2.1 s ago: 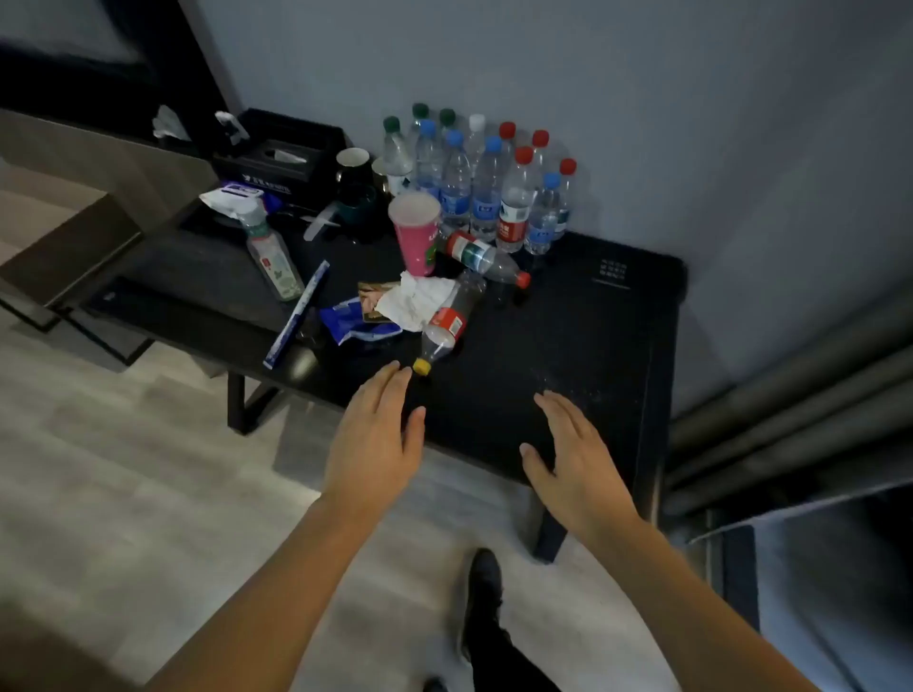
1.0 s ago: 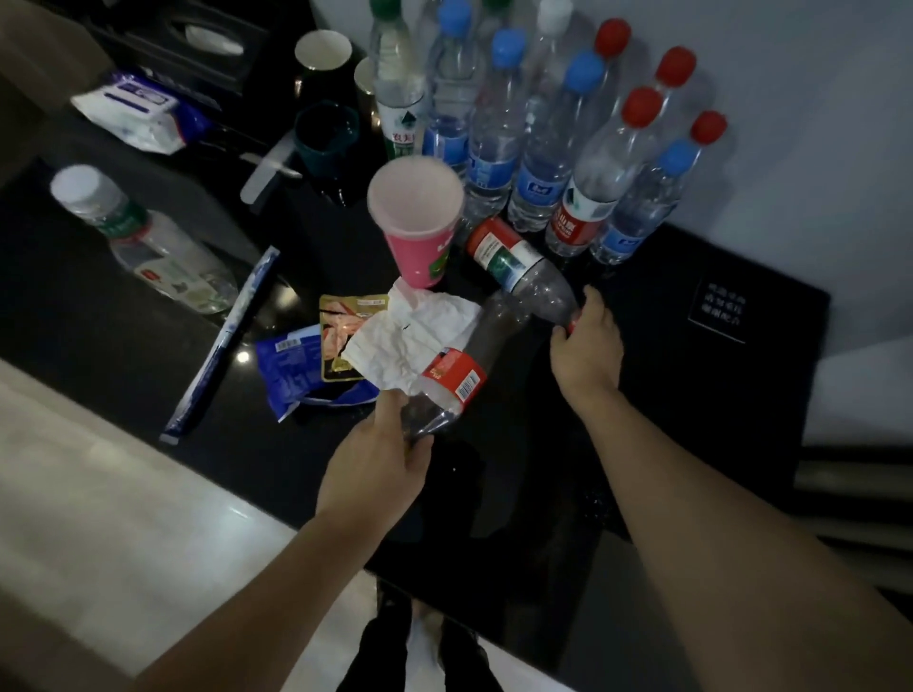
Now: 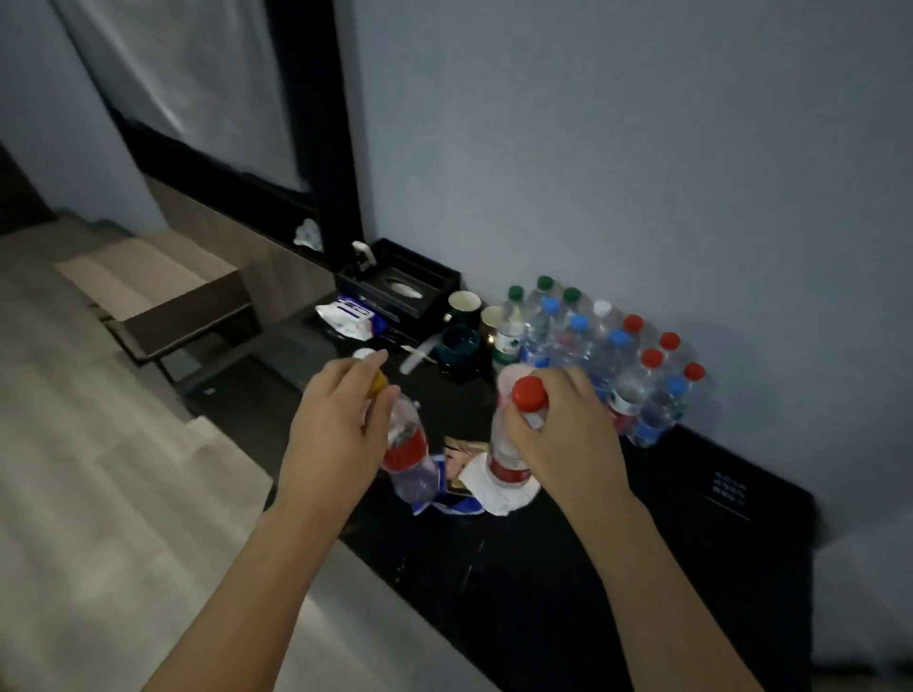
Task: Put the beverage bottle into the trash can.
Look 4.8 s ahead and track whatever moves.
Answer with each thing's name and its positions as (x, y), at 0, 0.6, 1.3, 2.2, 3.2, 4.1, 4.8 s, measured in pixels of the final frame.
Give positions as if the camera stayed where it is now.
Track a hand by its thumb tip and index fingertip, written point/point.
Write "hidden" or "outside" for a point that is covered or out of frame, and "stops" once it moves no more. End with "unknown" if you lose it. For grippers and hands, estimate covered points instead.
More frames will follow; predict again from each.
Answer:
clear bottle with yellow cap and red label: (405, 447) outside outside (88, 211) (256, 354) (278, 367) (273, 380)
water bottle with red cap and red-white label: (515, 437) (71, 414) outside (128, 250) (261, 371) (282, 382) (282, 387)
left hand: (393, 389)/(385, 348) outside outside (64, 180)/(72, 165) (252, 341)/(255, 334) (267, 361)/(275, 352) (274, 364)/(280, 356)
right hand: (507, 401)/(524, 381) (40, 379)/(44, 352) outside (120, 232)/(130, 221) (256, 355)/(265, 350) (271, 369)/(281, 363) (277, 370)/(288, 360)

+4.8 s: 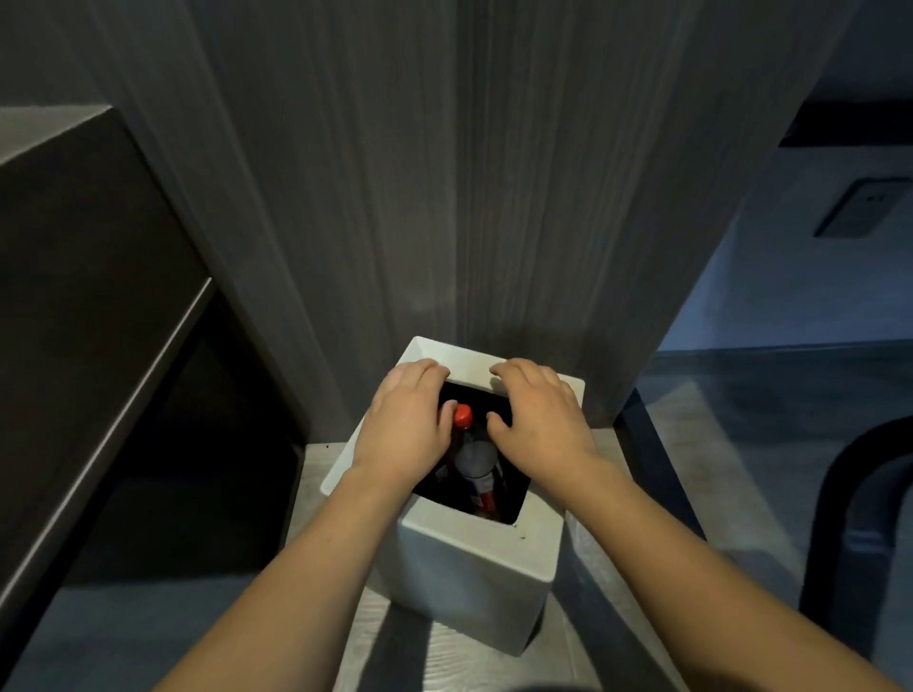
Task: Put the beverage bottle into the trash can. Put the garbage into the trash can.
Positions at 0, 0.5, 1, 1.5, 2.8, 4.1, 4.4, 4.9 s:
left hand: (449, 402)/(443, 373) outside unknown
right hand: (490, 408)/(491, 362) outside unknown

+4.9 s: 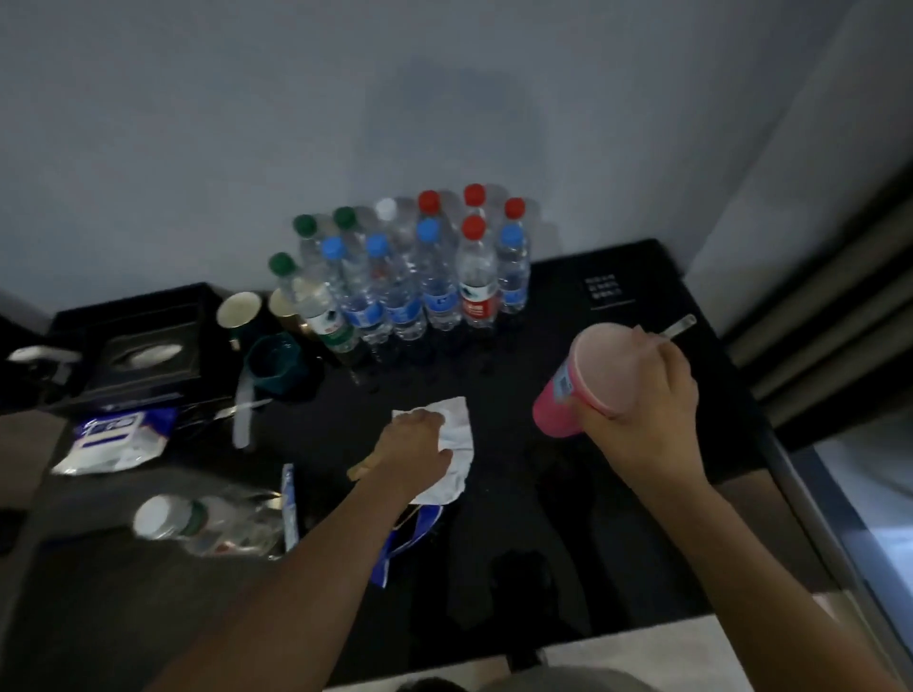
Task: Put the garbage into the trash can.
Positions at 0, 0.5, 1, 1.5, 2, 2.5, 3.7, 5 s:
pink cup with lid and straw: (588, 380) (566, 382) (342, 316) outside outside outside outside (111, 551)
crumpled white tissue: (444, 448) (446, 432) (212, 413) outside outside outside outside (42, 572)
left hand: (449, 447)/(441, 416) (422, 412)/(427, 414) (133, 411)/(156, 393) outside unknown
right hand: (569, 406)/(642, 329) (546, 403)/(611, 327) (308, 355)/(347, 241) outside outside outside outside (75, 571)/(96, 535)

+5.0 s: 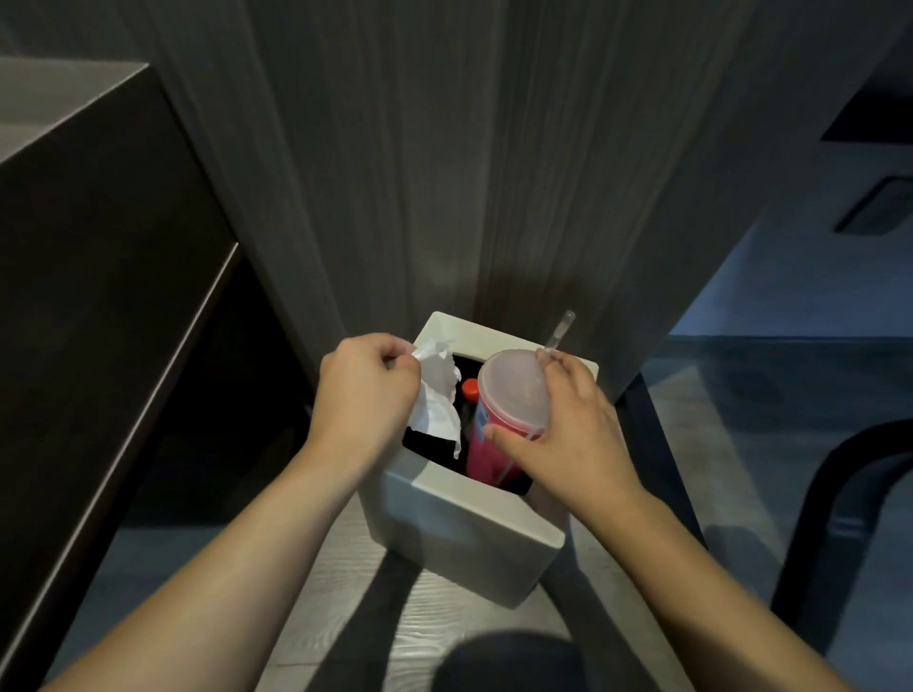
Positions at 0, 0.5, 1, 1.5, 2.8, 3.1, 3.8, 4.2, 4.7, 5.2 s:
pink cup with lid and straw: (508, 411) (488, 475) (488, 475) (488, 475) (488, 475) hidden hidden hidden hidden hidden
crumpled white tissue: (435, 395) (436, 403) (470, 431) (470, 431) (470, 431) hidden hidden hidden hidden hidden
left hand: (397, 357)/(421, 359) (406, 357)/(427, 362) (447, 390)/(457, 379) (455, 392)/(461, 376) unknown
right hand: (486, 423)/(539, 346) (499, 418)/(534, 353) (507, 413)/(529, 362) (511, 405)/(531, 354) unknown

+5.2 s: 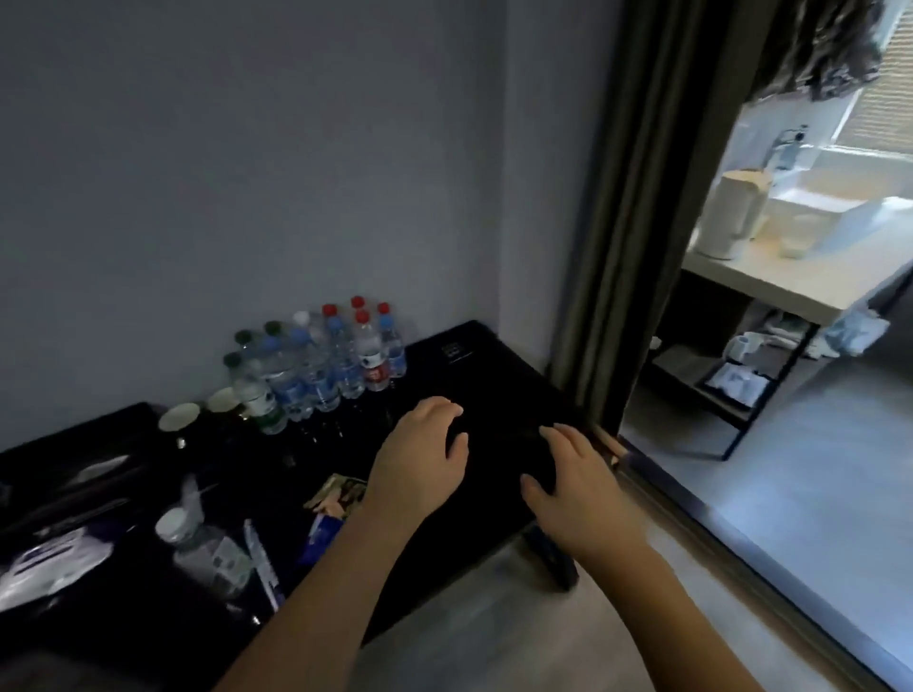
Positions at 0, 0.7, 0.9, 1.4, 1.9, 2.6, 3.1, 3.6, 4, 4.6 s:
gold and black snack packet: (337, 495) (337, 495) (339, 496) (360, 456) (404, 423) (211, 450) outside outside hidden outside
torn blue plastic wrapper: (321, 537) (321, 537) (321, 537) (338, 524) (345, 549) (187, 577) outside hidden hidden outside
left hand: (463, 433)/(459, 407) (264, 517)/(255, 510) (266, 526)/(251, 519) (322, 505)/(313, 502) (346, 521)/(316, 525) (197, 554)/(137, 556) outside unknown
right hand: (518, 470)/(539, 419) (362, 479)/(370, 478) (346, 493)/(371, 476) (377, 450)/(382, 449) (422, 420)/(429, 421) (243, 444)/(255, 442) outside outside outside outside

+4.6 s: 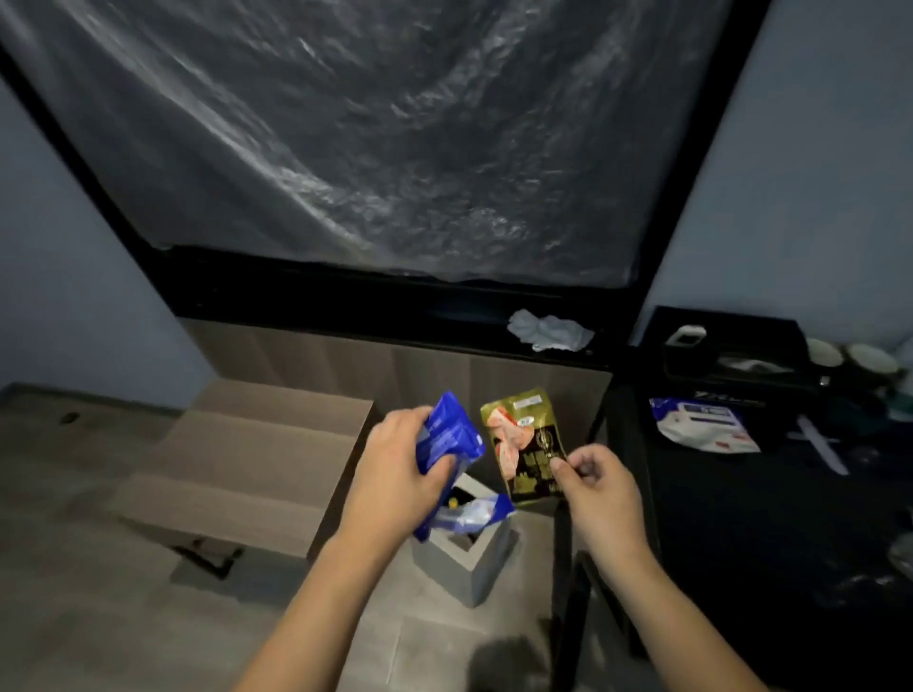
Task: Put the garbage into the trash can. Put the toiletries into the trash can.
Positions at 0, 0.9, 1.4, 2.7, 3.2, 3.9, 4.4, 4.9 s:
gold and black snack packet: (525, 447) (459, 504) (474, 515) hidden hidden hidden hidden hidden
torn blue plastic wrapper: (449, 445) (410, 468) (431, 511) (438, 511) (444, 516) (447, 504) stops
left hand: (451, 454)/(435, 407) (417, 475)/(412, 458) (437, 495)/(433, 486) (444, 491)/(441, 485) (454, 504)/(446, 488) (452, 495)/(453, 484) (432, 359)/(433, 340) (596, 360)/(608, 331)
right hand: (554, 455)/(560, 466) (477, 507)/(474, 512) (487, 513)/(485, 517) (479, 501)/(485, 503) (487, 502)/(491, 494) (480, 506)/(487, 496) (504, 390)/(521, 369) (688, 452)/(733, 433)

